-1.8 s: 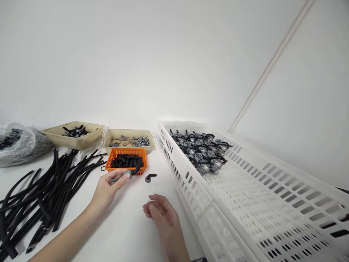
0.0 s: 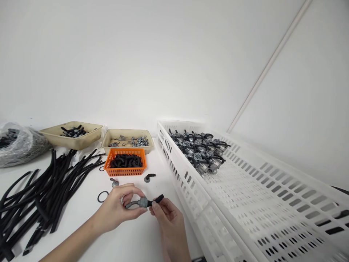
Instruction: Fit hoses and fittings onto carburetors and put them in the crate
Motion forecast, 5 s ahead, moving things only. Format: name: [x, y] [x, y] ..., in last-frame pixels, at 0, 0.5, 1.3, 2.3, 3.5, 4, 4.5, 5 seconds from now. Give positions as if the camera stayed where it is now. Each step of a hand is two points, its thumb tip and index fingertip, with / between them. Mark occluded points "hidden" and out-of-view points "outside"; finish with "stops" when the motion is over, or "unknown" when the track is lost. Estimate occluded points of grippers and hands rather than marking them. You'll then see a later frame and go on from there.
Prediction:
left hand: [143, 206]/[143, 200] [143, 209]/[145, 201] [143, 209]/[146, 201] [143, 195]/[142, 202] [147, 213]/[152, 197] [144, 206]/[145, 204] [145, 197]/[133, 206] [146, 207]/[144, 195]
right hand: [153, 201]/[153, 203] [153, 200]/[153, 205] [149, 204]/[150, 199] [153, 201]/[159, 194] stops

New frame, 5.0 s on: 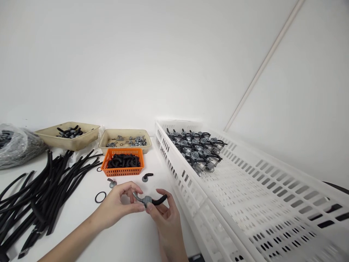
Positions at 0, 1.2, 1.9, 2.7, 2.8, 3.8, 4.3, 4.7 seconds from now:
bare metal elbow fitting: [140, 199] [136, 204] [136, 201] [128, 187] [126, 187] [126, 184] hidden hidden
left hand: [144, 206]/[141, 194] [147, 212]/[147, 202] [144, 205]/[144, 197] [132, 190]/[134, 184] [130, 189]/[132, 186] [130, 185]/[130, 181] [136, 190]/[139, 182] [146, 196]/[152, 181]

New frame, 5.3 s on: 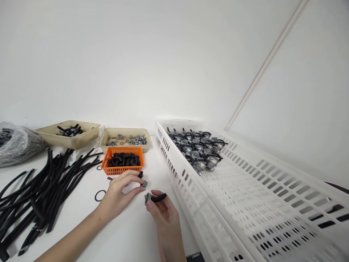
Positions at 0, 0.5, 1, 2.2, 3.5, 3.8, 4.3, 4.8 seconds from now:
metal elbow fitting with short black hose: [142, 180] [144, 192] [142, 195] [141, 196] [141, 198] [140, 200] stops
left hand: [142, 185]/[142, 184] [147, 198]/[134, 191] [148, 199]/[142, 182] [148, 200]/[143, 185] [147, 203]/[144, 183] [148, 207]/[147, 180] [148, 207]/[144, 174] [149, 205]/[142, 171]
right hand: [150, 199]/[152, 191] [151, 198]/[152, 193] [151, 198]/[148, 191] [150, 198]/[148, 192] [151, 198]/[154, 192] [151, 200]/[159, 188] stops

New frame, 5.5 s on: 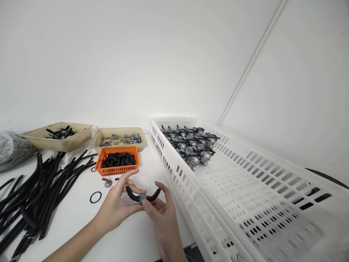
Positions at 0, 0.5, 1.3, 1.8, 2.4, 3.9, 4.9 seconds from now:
left hand: [145, 200]/[138, 171] [145, 200]/[138, 170] [144, 200]/[139, 172] [146, 202]/[139, 168] [144, 200]/[138, 169] [143, 195]/[132, 164] [144, 197]/[134, 164]
right hand: [145, 198]/[155, 183] [146, 196]/[155, 183] [144, 198]/[156, 182] [147, 195]/[160, 181] [146, 196]/[160, 181] [156, 190]/[158, 182] [150, 194]/[157, 181]

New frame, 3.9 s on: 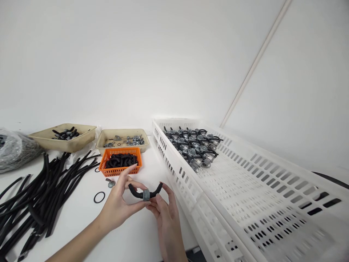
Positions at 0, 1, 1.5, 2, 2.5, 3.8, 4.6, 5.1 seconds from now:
metal fitting with long curved black hose: [154, 194] [155, 195] [156, 197] [156, 197] [156, 198] [145, 181] [154, 197] [154, 198]
metal elbow fitting with short black hose: [136, 194] [138, 195] [138, 196] [138, 197] [138, 197] [127, 187] [136, 197] [137, 198]
left hand: [145, 197]/[135, 165] [147, 198]/[137, 165] [146, 198]/[138, 165] [146, 200]/[140, 167] [147, 200]/[140, 166] [139, 185]/[123, 158] [145, 200]/[136, 166] [145, 201]/[137, 167]
right hand: [159, 191]/[161, 184] [152, 195]/[159, 183] [149, 196]/[160, 183] [148, 197]/[161, 183] [149, 198]/[161, 183] [155, 193]/[157, 184] [150, 196]/[158, 184] [148, 197]/[158, 184]

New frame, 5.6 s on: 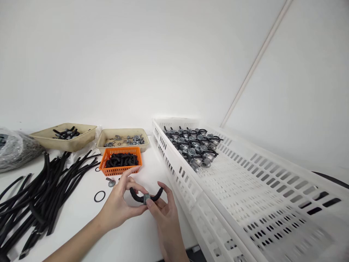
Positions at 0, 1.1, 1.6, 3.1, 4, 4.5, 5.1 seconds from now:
right hand: [148, 196]/[157, 184] [149, 196]/[161, 182] [152, 193]/[161, 181] [150, 195]/[161, 182] [151, 193]/[160, 182] [155, 191]/[161, 182] [153, 194]/[160, 182]

